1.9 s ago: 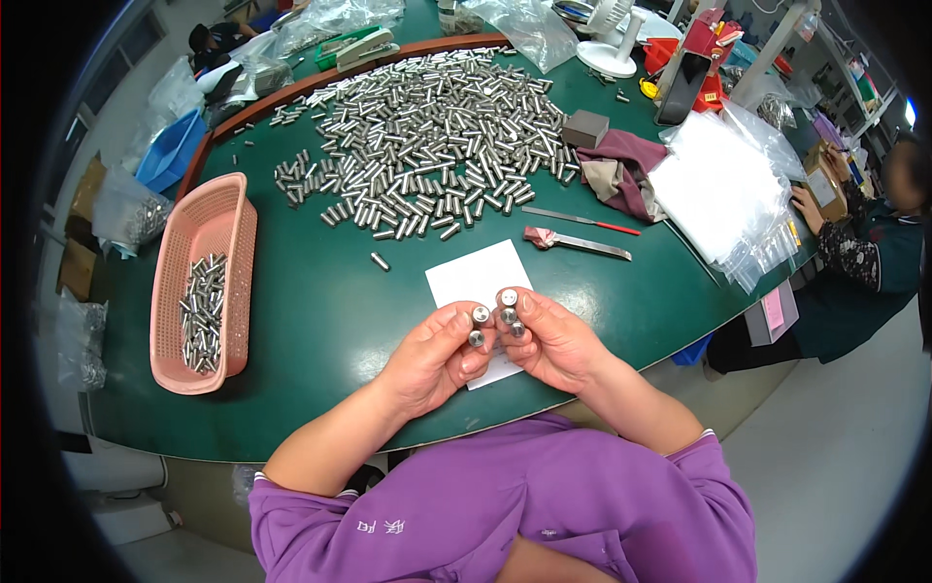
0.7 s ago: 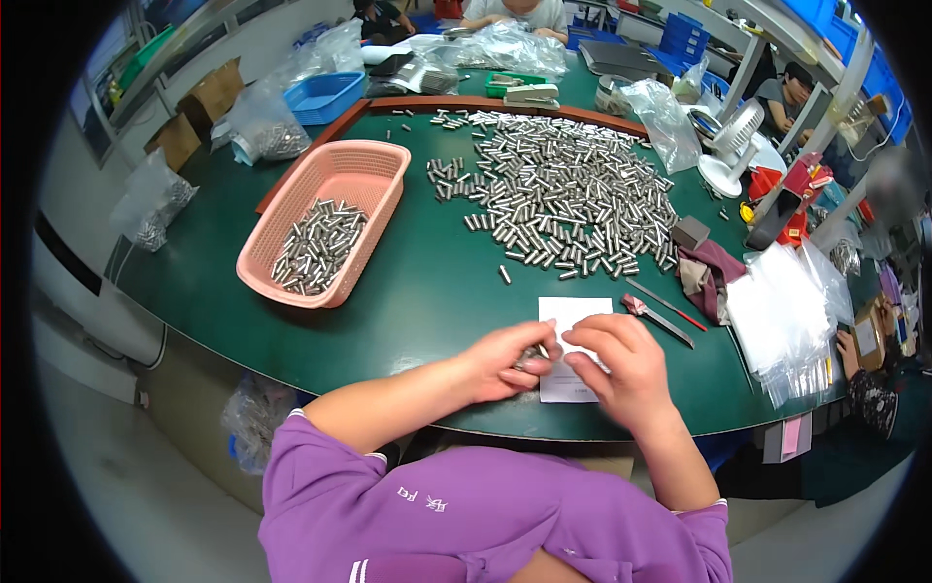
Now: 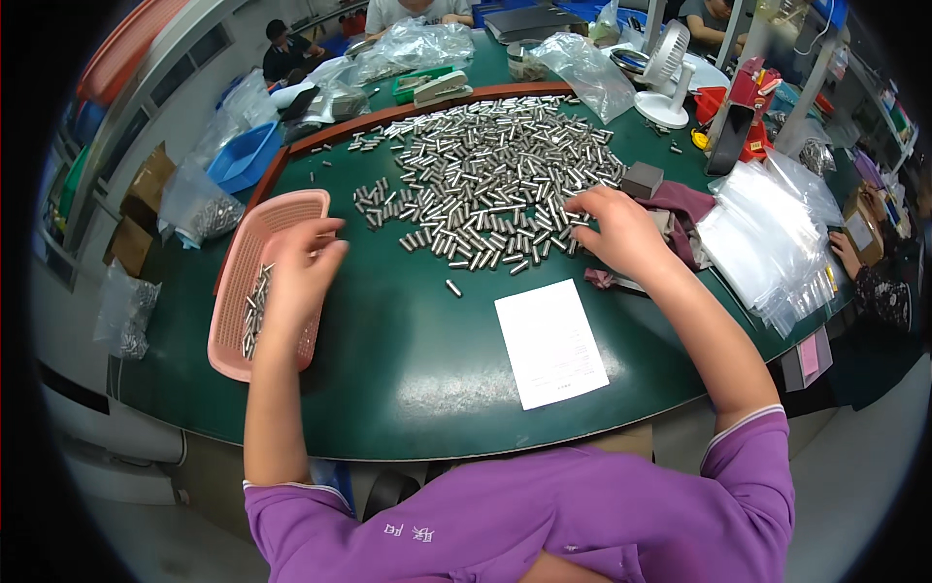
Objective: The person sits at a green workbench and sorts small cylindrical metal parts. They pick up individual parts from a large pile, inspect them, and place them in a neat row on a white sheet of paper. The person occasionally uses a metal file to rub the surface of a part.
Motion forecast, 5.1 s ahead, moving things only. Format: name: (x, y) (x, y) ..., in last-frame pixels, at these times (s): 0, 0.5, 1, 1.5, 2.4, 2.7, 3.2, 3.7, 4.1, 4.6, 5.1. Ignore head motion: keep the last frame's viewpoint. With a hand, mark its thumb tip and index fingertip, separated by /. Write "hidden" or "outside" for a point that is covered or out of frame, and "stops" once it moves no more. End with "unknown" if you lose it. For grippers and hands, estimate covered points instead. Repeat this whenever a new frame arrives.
large handful of steel pins: hidden hidden hidden hidden (526, 168) (525, 165) (527, 204) (540, 255) (535, 262) (535, 262) hidden
left hand: (341, 248)/(337, 225) (529, 202)/(515, 162) (481, 150)/(474, 130) (499, 147)/(497, 129) (518, 194)/(520, 154) (519, 182)/(519, 157) (521, 218)/(521, 194) (529, 267)/(539, 234) (493, 280)/(508, 255) (509, 290)/(510, 276) (499, 301)/(500, 288)
right hand: (583, 235)/(575, 210) (563, 200)/(558, 151) (562, 176)/(567, 169) (595, 117)/(591, 107) (543, 192)/(530, 155) (536, 183)/(528, 161) (537, 219)/(528, 198) (562, 260)/(548, 243) (579, 271)/(573, 259) (571, 273)/(571, 262) (543, 305)/(543, 278)

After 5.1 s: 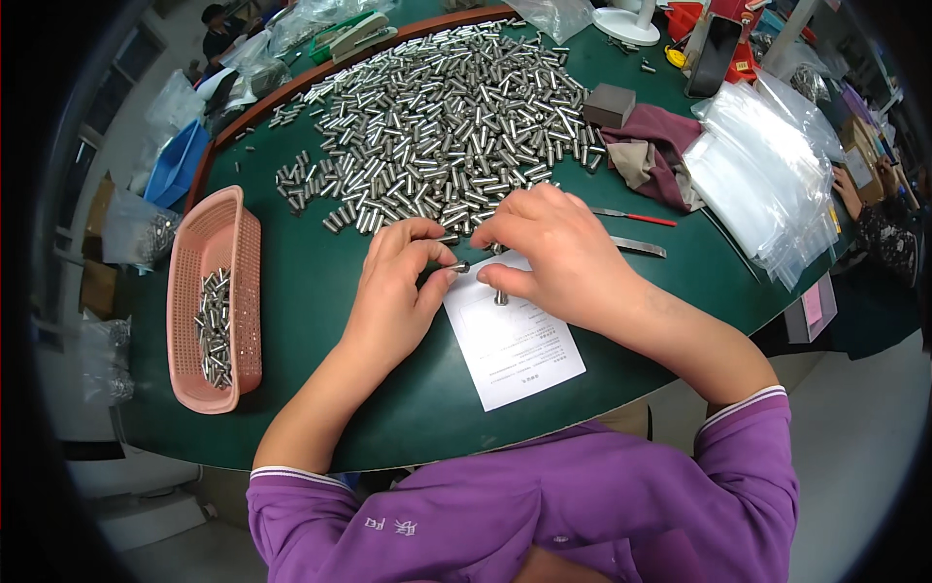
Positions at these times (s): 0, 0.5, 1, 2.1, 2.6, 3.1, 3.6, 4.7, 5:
cylindrical steel pin: (459, 268) (470, 291) (464, 287) (486, 312) hidden hidden hidden hidden hidden
row of steel pins: hidden hidden hidden (496, 290) (488, 317) stops
left hand: (444, 277)/(441, 262) (458, 290)/(457, 278) (443, 283)/(457, 276) (467, 314)/(478, 289) (489, 341)/(488, 303) (489, 339)/(486, 302) (486, 342)/(485, 305) (481, 340)/(478, 305) (481, 349)/(478, 303)
right hand: (495, 278)/(490, 245) (491, 285)/(493, 276) (512, 252)/(506, 240) (516, 308)/(504, 276) (546, 233)/(549, 213) (527, 297)/(539, 287) (535, 231)/(534, 220) (541, 231)/(532, 225) (536, 292)/(527, 273)

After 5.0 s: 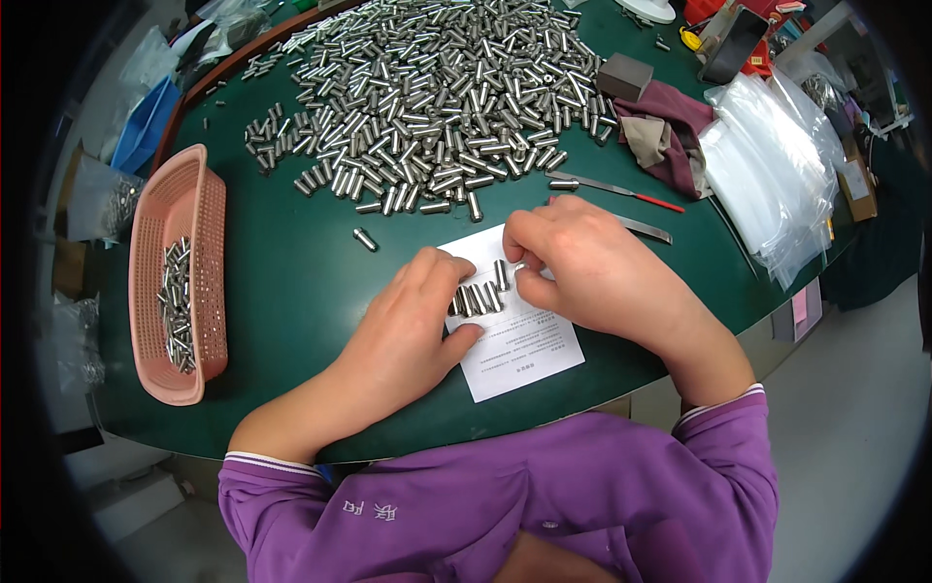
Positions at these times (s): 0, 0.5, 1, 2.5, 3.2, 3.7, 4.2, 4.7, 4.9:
cylindrical steel pin: hidden hidden hidden (459, 255) (464, 257) (452, 237) (432, 217) stops
left hand: (469, 332)/(468, 280) (459, 328)/(465, 285) (476, 321)/(466, 283) (468, 274)/(450, 235) (464, 273)/(454, 237) (457, 256)/(442, 214) (442, 241)/(426, 201) (433, 239)/(415, 199) (432, 239)/(414, 199)
right hand: (534, 272)/(526, 251) (532, 297)/(504, 269) (530, 286)/(496, 260) (491, 267)/(492, 256) (490, 263)/(495, 255) (491, 251)/(491, 235) (492, 248)/(469, 235) (501, 238)/(475, 217) (498, 238)/(470, 213)

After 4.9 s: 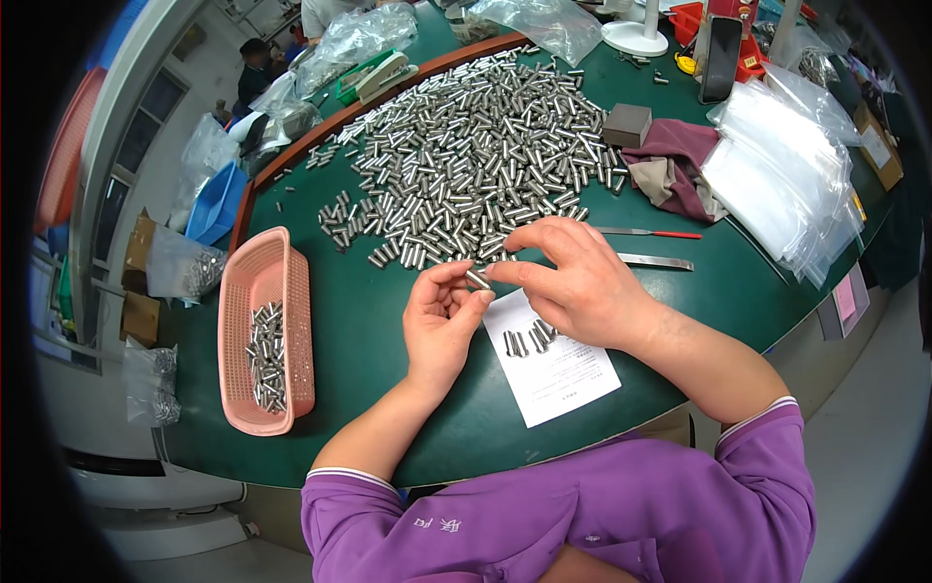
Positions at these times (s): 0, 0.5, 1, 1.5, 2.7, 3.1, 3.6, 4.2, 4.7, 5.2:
cylindrical steel pin: (478, 278) (444, 257) (345, 126) (339, 112) (703, 87) (783, 177) (781, 215) (781, 217) (784, 222) (727, 205)
left hand: (485, 296)/(467, 265) (455, 270)/(433, 243) (350, 127)/(338, 117) (344, 114)/(331, 105) (705, 102)/(699, 73) (784, 188)/(778, 163) (777, 224)/(770, 200) (781, 228)/(772, 205) (783, 231)/(773, 213) (731, 217)/(718, 194)
right hand: (536, 290)/(508, 273) (548, 270)/(521, 248) (542, 274)/(516, 250) (552, 288)/(520, 262) (742, 113)/(707, 77) (796, 194)/(786, 148) (792, 231)/(786, 191) (788, 229)/(780, 198) (792, 227)/(783, 202) (745, 210)/(735, 196)

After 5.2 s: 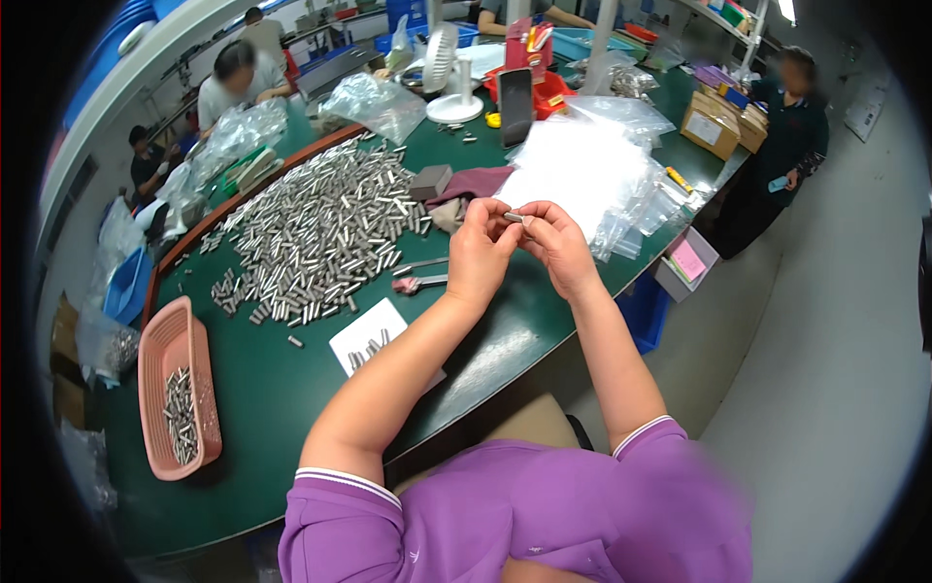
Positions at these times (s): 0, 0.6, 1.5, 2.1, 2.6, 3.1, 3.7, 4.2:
cylindrical steel pin: (513, 217) (416, 314) (396, 334) stops
cylindrical steel pin: hidden hidden hidden hidden hidden (393, 345) (370, 341) (365, 337)
left hand: (519, 225)/(503, 211) (368, 355)/(356, 324) (377, 383)/(362, 333) (382, 386)/(360, 326) (377, 389)/(356, 328) (382, 387)/(362, 328) (376, 360)/(369, 325) (367, 349)/(363, 324)
right hand: (528, 215)/(520, 209) (432, 321)/(435, 307) (419, 351)/(409, 325) (409, 353)/(395, 331) (405, 358)/(383, 337) (413, 351)/(392, 333) (383, 349)/(367, 326) (456, 263)/(458, 252)

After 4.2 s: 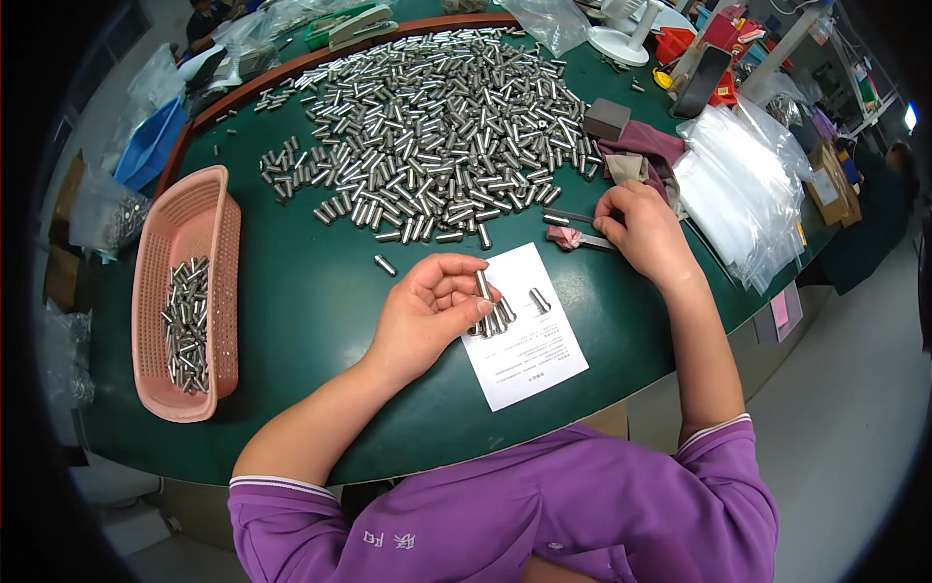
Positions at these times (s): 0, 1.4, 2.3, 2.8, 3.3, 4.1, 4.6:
red-handled metal file: (585, 219) (524, 269) (484, 285) (497, 274) (518, 256) (517, 251) (535, 234)
cylindrical steel pin: (482, 286) (472, 287) (468, 288) (467, 283) (468, 311) hidden hidden
cylindrical steel pin: (507, 309) (507, 309) (507, 309) (507, 309) (507, 309) (504, 286) (512, 273)
left hand: (484, 303)/(481, 266) (478, 308)/(470, 272) (472, 307)/(462, 272) (469, 303)/(464, 265) (462, 329)/(462, 294) (473, 338)/(482, 310) (466, 325)/(481, 301)
right hand: (603, 222)/(608, 211) (539, 265)/(549, 243) (506, 278)/(518, 258) (514, 269)/(526, 250) (534, 294)/(529, 256) (524, 301)/(509, 266) (530, 294)/(509, 250)

